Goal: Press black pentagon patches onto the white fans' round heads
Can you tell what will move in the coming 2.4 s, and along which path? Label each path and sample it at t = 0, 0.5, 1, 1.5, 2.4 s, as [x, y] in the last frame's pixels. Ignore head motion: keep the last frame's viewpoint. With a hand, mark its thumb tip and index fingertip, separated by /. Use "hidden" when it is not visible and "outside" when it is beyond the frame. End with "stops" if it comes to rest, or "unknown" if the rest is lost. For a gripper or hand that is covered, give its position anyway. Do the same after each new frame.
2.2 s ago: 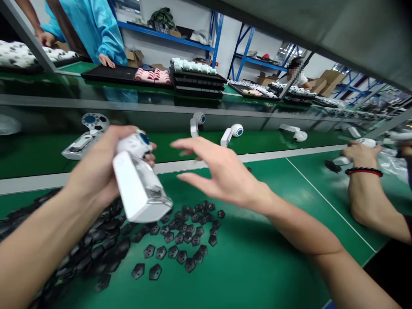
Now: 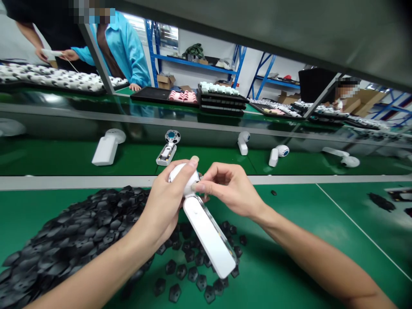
white handheld fan: [201, 216] [202, 216] [201, 219] [199, 224] [197, 150]
white handheld fan: [107, 147] [107, 147] [107, 147] [107, 147] [154, 154]
left hand: [203, 159]/[195, 169] [200, 159]/[195, 171] [202, 159]/[197, 169] [213, 169]/[199, 171] [179, 129]/[170, 123]
right hand: [188, 195]/[203, 190] [193, 185]/[200, 191] [187, 193]/[200, 194] [188, 197]/[213, 182] [230, 150]/[238, 158]

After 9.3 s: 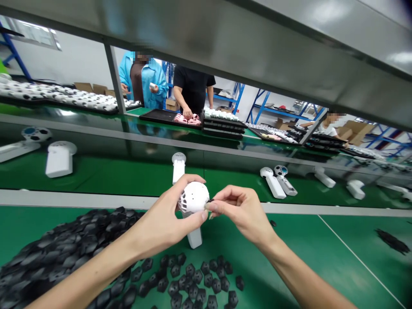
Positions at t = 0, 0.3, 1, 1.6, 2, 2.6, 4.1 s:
white handheld fan: [194, 211] [196, 212] [195, 216] [189, 199] [188, 199] [185, 211] [197, 245]
black pentagon patch: hidden hidden hidden hidden [233, 258] [205, 212] [195, 217]
left hand: [211, 208]/[204, 187] [219, 211]/[206, 191] [214, 215]/[208, 200] [210, 187]/[198, 179] [207, 187]/[195, 179] [189, 170]/[184, 175] [205, 185]/[196, 201]
right hand: [202, 211]/[212, 206] [203, 214]/[209, 208] [208, 239]/[197, 181] [234, 259]/[232, 252] [230, 264]/[231, 262] [203, 212]/[200, 214] [193, 217]/[198, 221]

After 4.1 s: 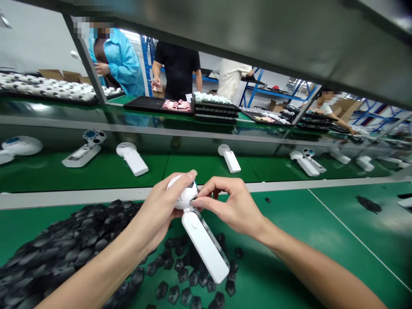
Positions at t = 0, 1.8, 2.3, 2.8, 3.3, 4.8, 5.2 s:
white handheld fan: [196, 227] [177, 188] [180, 162] [193, 179] [192, 180] [201, 187] [178, 166]
black pentagon patch: hidden [233, 198] [216, 193] [209, 191] [207, 194] hidden [177, 178]
left hand: [200, 171]/[192, 187] [180, 174]/[170, 196] [184, 174]/[183, 154] [195, 173]/[199, 172] [213, 193]/[195, 175] [219, 201]/[204, 178] [173, 154]/[178, 158]
right hand: [190, 202]/[195, 206] [233, 209]/[229, 204] [209, 206]/[202, 192] [205, 199]/[209, 194] [204, 200]/[207, 201] [202, 226]/[198, 169] [225, 239]/[224, 233]

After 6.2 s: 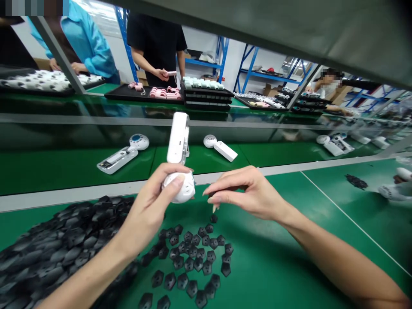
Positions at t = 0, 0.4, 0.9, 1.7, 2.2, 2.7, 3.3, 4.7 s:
white handheld fan: [179, 161] [188, 162] [182, 163] [191, 164] [143, 149] [145, 135] [176, 143] [181, 172]
black pentagon patch: [208, 205] [202, 195] [193, 199] [195, 203] [125, 171] hidden hidden hidden
black pentagon patch: hidden hidden hidden hidden [215, 215] [206, 203] [184, 172] hidden
left hand: [182, 175]/[188, 175] [190, 184]/[199, 182] [202, 195]/[195, 185] [204, 199]/[203, 193] [120, 133]/[140, 148] [152, 151]/[146, 149] [173, 180]/[143, 132] [166, 181]/[170, 164]
right hand: [205, 202]/[201, 198] [199, 207]/[204, 196] [195, 206]/[192, 200] [191, 234]/[180, 168] [218, 220]/[213, 215] [212, 210]/[213, 216] [181, 176]/[188, 172] [150, 226]/[162, 194]

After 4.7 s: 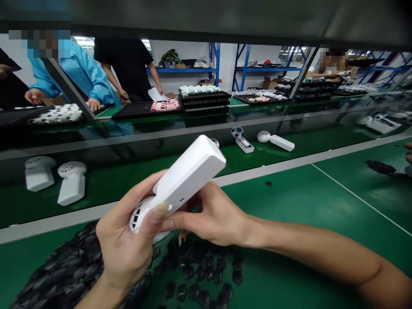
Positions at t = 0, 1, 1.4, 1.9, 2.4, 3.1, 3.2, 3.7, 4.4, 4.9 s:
white handheld fan: [177, 185] hidden hidden [181, 161] stops
white handheld fan: [215, 143] [168, 158] [148, 165] [170, 191] [159, 201] [166, 207] [167, 207] [164, 209] [171, 210] [168, 200]
black pentagon patch: hidden hidden hidden [218, 230] [184, 204] [178, 192] [177, 195] [176, 199] [183, 200] [179, 190]
left hand: [160, 197]/[166, 179] [172, 153]/[166, 147] [170, 149]/[151, 148] [188, 176]/[174, 168] [168, 173]/[162, 169] [170, 179]/[174, 176] [170, 179]/[176, 176] [190, 194]/[175, 182] [198, 194]/[184, 181] [178, 172]/[180, 173]

